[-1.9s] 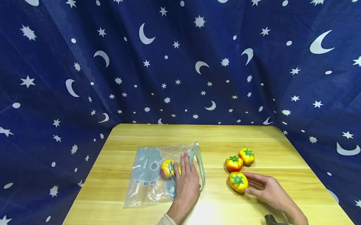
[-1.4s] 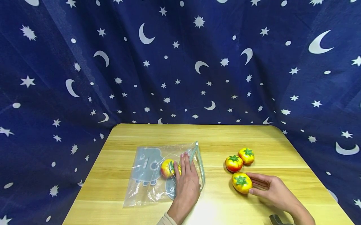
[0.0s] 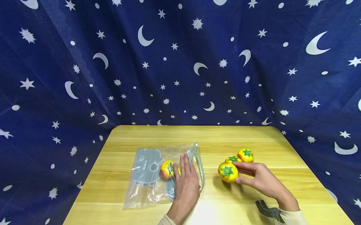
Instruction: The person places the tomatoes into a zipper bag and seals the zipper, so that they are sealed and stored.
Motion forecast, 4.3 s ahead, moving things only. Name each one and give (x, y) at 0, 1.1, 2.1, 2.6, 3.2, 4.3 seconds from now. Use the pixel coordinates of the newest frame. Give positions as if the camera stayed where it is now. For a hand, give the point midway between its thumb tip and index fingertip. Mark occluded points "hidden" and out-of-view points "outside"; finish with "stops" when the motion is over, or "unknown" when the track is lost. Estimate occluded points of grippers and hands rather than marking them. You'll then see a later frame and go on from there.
yellow-red tomato: (228, 173) (206, 170) (199, 170) (197, 170) (193, 170) (180, 172)
yellow-red tomato: (168, 169) (168, 169) (168, 169) (165, 169) (160, 169) (152, 167)
yellow-red tomato: (180, 171) (180, 171) (180, 171) (180, 170) (175, 172) (165, 176)
right hand: (239, 174) (215, 171) (207, 171) (205, 170) (200, 172) (192, 174)

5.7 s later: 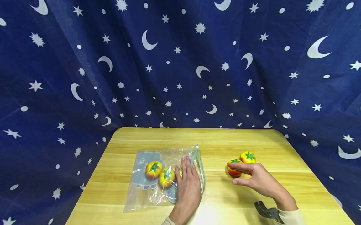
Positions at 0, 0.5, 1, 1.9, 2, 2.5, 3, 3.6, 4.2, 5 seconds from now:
yellow-red tomato: (248, 159) (248, 159) (248, 159) (248, 159) (248, 159) (248, 159) (248, 159) (249, 160) (257, 163) (258, 166)
right hand: (235, 175) (256, 175) (273, 174) (266, 164) (265, 163) (261, 162) (259, 161) (260, 162) (267, 164) (270, 168)

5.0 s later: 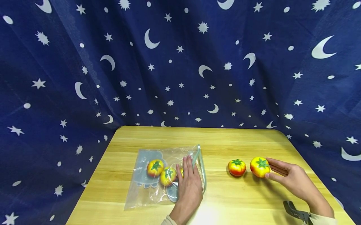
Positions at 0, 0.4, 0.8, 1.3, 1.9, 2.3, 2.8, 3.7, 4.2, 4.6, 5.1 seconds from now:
yellow-red tomato: (183, 174) (183, 174) (183, 174) (183, 174) (183, 174) (183, 174) (183, 174) (183, 174) (183, 174) (179, 175) (177, 179)
yellow-red tomato: (260, 167) (254, 169) (242, 168) (227, 164) (215, 161) (206, 163) (202, 165) (196, 163) (195, 163) (191, 163) (182, 162)
yellow-red tomato: (168, 176) (168, 176) (168, 176) (168, 176) (168, 176) (168, 176) (168, 176) (166, 179) (166, 179) (163, 181) (159, 184)
right hand: (271, 169) (264, 171) (253, 169) (238, 166) (223, 162) (215, 164) (209, 166) (203, 164) (202, 164) (199, 163) (194, 168)

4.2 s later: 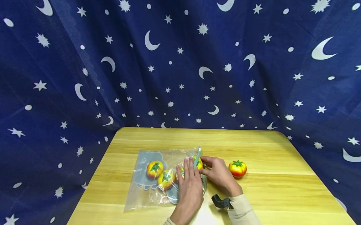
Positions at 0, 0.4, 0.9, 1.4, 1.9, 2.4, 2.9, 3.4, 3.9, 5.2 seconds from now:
yellow-red tomato: (196, 164) (191, 164) (183, 163) stops
red and yellow tomato: (237, 169) (237, 169) (237, 169) (237, 169) (237, 169) (237, 169) (237, 169) (237, 169) (238, 169) (231, 173)
yellow-red tomato: (166, 180) (163, 182) (159, 186) stops
right hand: (203, 165) (199, 165) (194, 169) (200, 168) (218, 168) (237, 169) (253, 172) (255, 173) (250, 172) (239, 173)

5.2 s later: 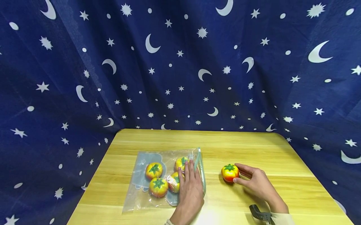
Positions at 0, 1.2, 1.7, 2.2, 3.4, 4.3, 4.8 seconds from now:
yellow-red tomato: (177, 182) (177, 182) (177, 182) (177, 182) (171, 188) stops
yellow-red tomato: (183, 165) (183, 165) (183, 165) (183, 165) (175, 160) (179, 162) (179, 162)
red and yellow tomato: (230, 173) (203, 174) (196, 173) (193, 172) (181, 174) (185, 176) (185, 176)
left hand: (201, 182) (201, 181) (201, 180) (201, 181) (206, 179) (190, 154) (193, 149)
right hand: (239, 174) (210, 175) (202, 174) (201, 174) (202, 175) (216, 206) (209, 210)

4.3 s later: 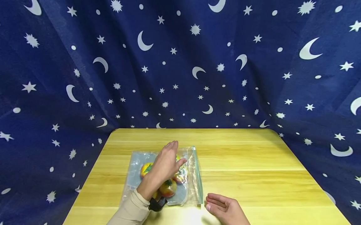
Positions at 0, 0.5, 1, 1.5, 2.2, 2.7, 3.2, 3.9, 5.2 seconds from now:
clear zipper bag: (162, 179) (164, 178) (163, 178) (167, 177) (177, 182) (177, 182) (178, 182) (178, 183) (180, 181)
yellow-red tomato: (168, 187) (168, 187) (167, 188) (169, 188) (189, 187) (191, 187) (191, 188) (191, 189) (195, 184)
yellow-red tomato: (175, 160) (175, 160) (173, 161) (168, 163) (173, 171) stops
red and yellow tomato: (180, 174) (180, 174) (180, 173) (180, 173) (190, 168) (190, 168) (191, 168) (190, 170) (191, 165)
yellow-red tomato: (148, 171) (148, 171) (147, 170) (154, 176) (163, 186) (164, 186) (165, 187) stops
yellow-red tomato: (152, 193) (152, 193) (151, 193) (152, 193) (176, 201) (178, 202) (179, 203) (180, 205) (185, 201)
left hand: (185, 152) (189, 147) (190, 151) (188, 146) (183, 141) (185, 142) (186, 142) (185, 142) (179, 139)
right hand: (212, 203) (205, 206) (198, 202) (208, 195) (226, 174) (203, 146) (187, 138) (189, 142) (227, 164)

